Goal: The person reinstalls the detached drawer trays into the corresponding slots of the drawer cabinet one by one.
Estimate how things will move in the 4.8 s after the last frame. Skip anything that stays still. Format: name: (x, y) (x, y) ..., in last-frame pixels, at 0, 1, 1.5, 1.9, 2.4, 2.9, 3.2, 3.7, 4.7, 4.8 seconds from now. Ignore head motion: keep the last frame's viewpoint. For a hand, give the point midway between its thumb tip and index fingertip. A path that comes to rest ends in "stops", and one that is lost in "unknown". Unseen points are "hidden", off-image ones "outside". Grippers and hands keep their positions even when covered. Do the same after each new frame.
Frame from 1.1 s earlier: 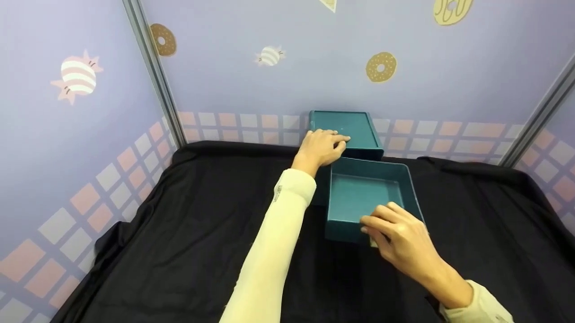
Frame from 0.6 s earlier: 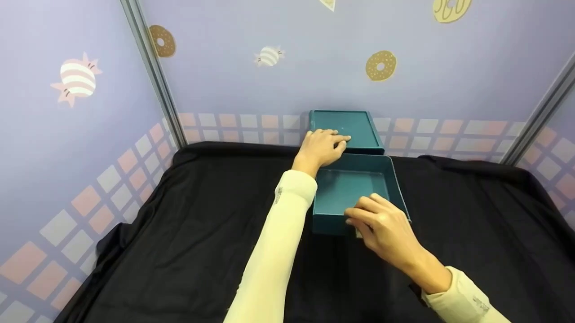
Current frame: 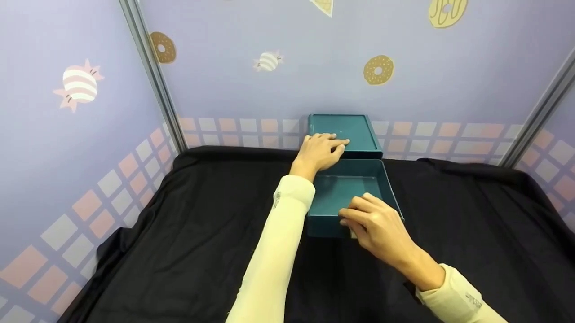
teal drawer tray: (350, 195) (344, 193) (348, 193) (349, 188) (350, 184) (350, 181) (349, 180) (349, 179) (349, 175) (349, 174)
right hand: (335, 213) (328, 213) (333, 210) (335, 205) (338, 197) (338, 188) (338, 187) (339, 185) (334, 190) (334, 187)

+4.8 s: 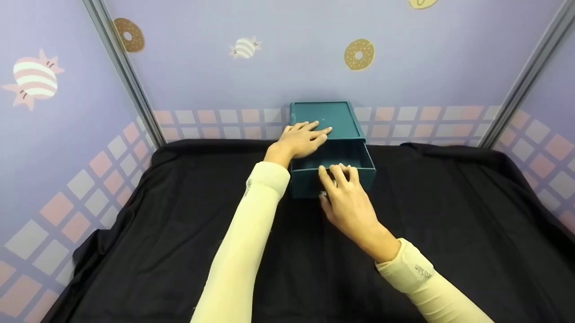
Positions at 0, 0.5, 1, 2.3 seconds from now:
right hand: (317, 177) (315, 164) (315, 160) (315, 174)

